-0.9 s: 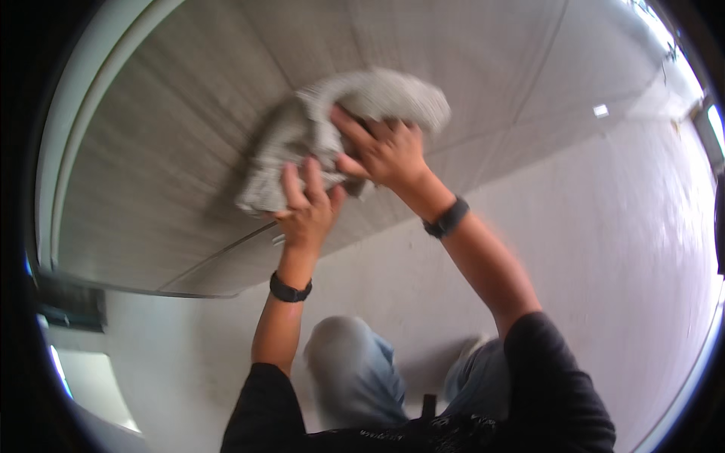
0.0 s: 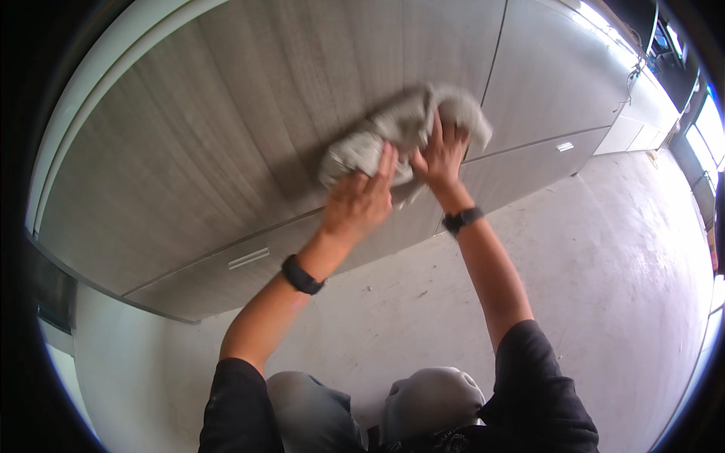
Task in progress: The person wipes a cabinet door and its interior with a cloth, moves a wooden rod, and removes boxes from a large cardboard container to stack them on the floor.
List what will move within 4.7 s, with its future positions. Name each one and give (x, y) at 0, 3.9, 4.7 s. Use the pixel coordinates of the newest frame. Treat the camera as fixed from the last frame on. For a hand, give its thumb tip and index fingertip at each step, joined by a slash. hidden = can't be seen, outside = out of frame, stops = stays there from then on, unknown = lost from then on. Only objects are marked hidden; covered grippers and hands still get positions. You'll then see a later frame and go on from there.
grey cleaning cloth: (406, 134) hidden (347, 228)
right hand: (404, 148)/(430, 105) (307, 260)/(290, 252) (371, 227)/(361, 225)

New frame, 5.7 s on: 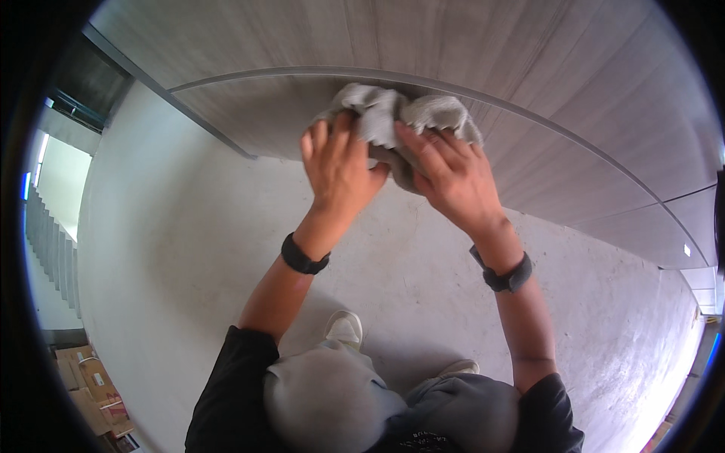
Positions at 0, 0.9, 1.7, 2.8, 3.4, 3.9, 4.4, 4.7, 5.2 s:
grey cleaning cloth: (394, 120) (403, 114) (396, 129) (374, 330) (380, 327) (377, 327) (384, 325) (386, 335) (404, 329)
wood-grain drop-down cabinet door: (397, 142) (395, 139) (392, 133) (398, 246) (405, 247) (403, 246) (408, 241) (388, 247) (388, 247)
left hand: (375, 157)/(369, 123) (390, 150)/(402, 108) (370, 125)/(390, 91) (356, 311)/(357, 311) (352, 309)/(353, 309) (356, 307)/(358, 307) (348, 329)/(352, 324) (352, 341)/(362, 334) (368, 356)/(386, 347)
right hand: (421, 166)/(404, 127) (430, 154)/(426, 126) (406, 178)/(395, 146) (395, 345)/(369, 339) (387, 346)/(367, 336) (387, 349)/(369, 334) (387, 361)/(369, 347) (400, 366)/(379, 359) (407, 359)/(394, 364)

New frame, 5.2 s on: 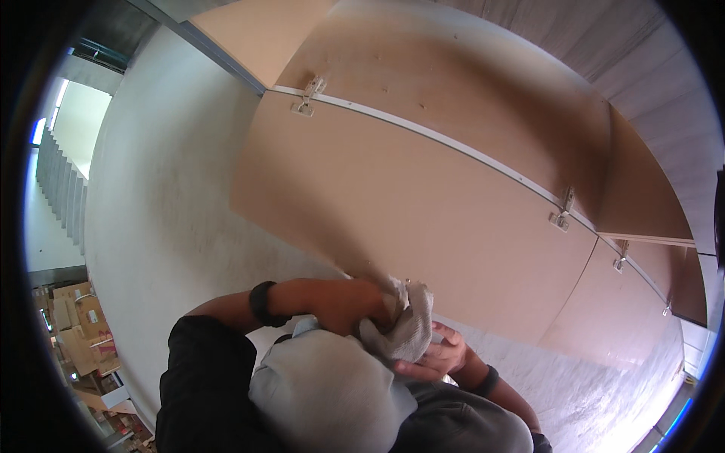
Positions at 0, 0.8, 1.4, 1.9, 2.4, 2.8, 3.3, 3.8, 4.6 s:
grey cleaning cloth: (408, 323) (427, 148) (404, 137) (444, 151) (422, 124) (329, 117) (459, 111) (485, 126) (339, 75)
left hand: (363, 345)/(384, 338) (355, 125)/(352, 92) (377, 114)/(387, 93) (401, 162)/(410, 122) (360, 165)/(382, 147) (346, 174)/(356, 155) (408, 138)/(427, 124) (443, 142)/(459, 118) (382, 110)/(374, 90)
right hand: (403, 355)/(389, 361) (520, 156)/(523, 119) (513, 125)/(500, 101) (516, 177)/(527, 151) (446, 110)/(472, 92) (317, 107)/(327, 78) (519, 132)/(525, 111) (541, 170)/(559, 152) (304, 74)/(307, 54)

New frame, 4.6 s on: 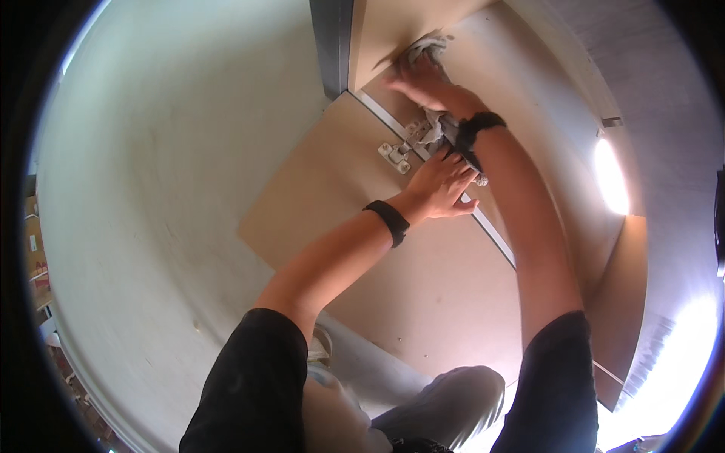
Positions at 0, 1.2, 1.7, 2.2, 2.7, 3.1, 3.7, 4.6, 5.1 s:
grey cleaning cloth: (439, 119) (478, 126) (460, 131) (545, 329) (561, 379) (534, 350) (529, 337) (511, 365) (567, 370)
left hand: (474, 201)/(475, 170) (445, 103)/(470, 91) (412, 105)/(433, 99) (541, 283)/(545, 298) (547, 355)/(560, 357) (498, 355)/(526, 346) (486, 338)/(517, 328) (469, 336)/(506, 342) (517, 348)/(542, 341)
right hand: (388, 81)/(401, 54) (540, 178)/(554, 162) (489, 203)/(487, 183) (514, 381)/(530, 368) (558, 393)/(574, 391) (539, 352)/(553, 348) (529, 351)/(548, 353) (513, 400)/(520, 391) (593, 391)/(600, 390)

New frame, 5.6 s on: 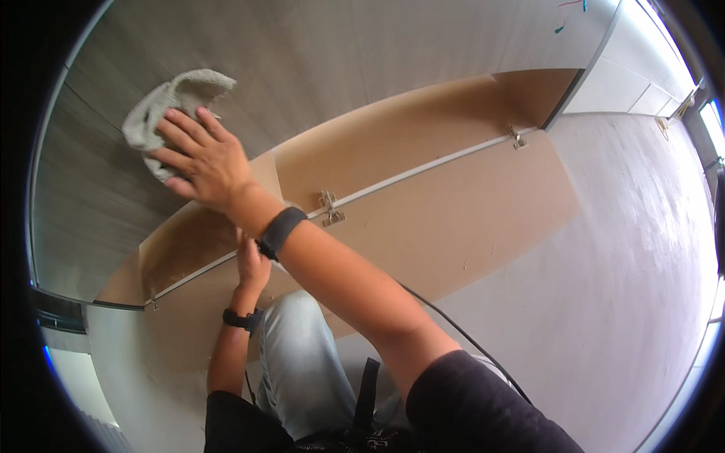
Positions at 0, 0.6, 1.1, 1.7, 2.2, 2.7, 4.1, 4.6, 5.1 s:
grey cleaning cloth: (170, 113) (440, 109) (394, 34) (334, 51) (412, 198) (436, 170) (470, 276) (457, 331) (443, 321)
left hand: (264, 243)/(255, 226) (412, 182)/(430, 162) (362, 183)/(385, 153) (325, 199)/(330, 168) (384, 257)/(378, 224) (418, 214)/(410, 185) (391, 247)/(415, 235) (415, 328)/(427, 302) (297, 305)/(295, 292)
right hand: (167, 180)/(155, 153) (460, 81)/(491, 74) (399, 20)/outside (338, 42)/(342, 2) (423, 177)/(447, 169) (459, 136)/(474, 125) (539, 271)/(523, 258) (461, 328)/(454, 305) (459, 308)/(457, 290)

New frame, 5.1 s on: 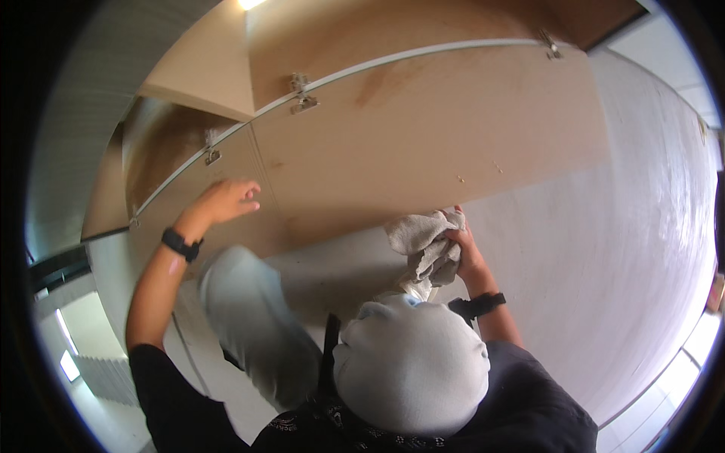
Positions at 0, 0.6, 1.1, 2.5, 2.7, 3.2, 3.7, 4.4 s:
grey cleaning cloth: (428, 243) (435, 235) (419, 219) (424, 207) (395, 151) (391, 89) (446, 45) (331, 188)
wood-grain drop-down cabinet door: (436, 136) (436, 136) (431, 139) (386, 113) (400, 77) (377, 27) (361, 19) (324, 44)
left hand: (256, 207)/(257, 191) (349, 246)/(352, 199) (351, 247)/(379, 212) (296, 216)/(310, 195) (269, 151)/(285, 120) (232, 73)/(265, 45) (238, 48)/(260, 11) (245, 256)/(242, 239)
right hand: (450, 233)/(453, 208) (459, 224)/(446, 214) (440, 218)/(443, 206) (453, 225)/(481, 141) (423, 169)/(480, 73) (406, 79)/(435, 18) (461, 28)/outside (339, 169)/(331, 159)

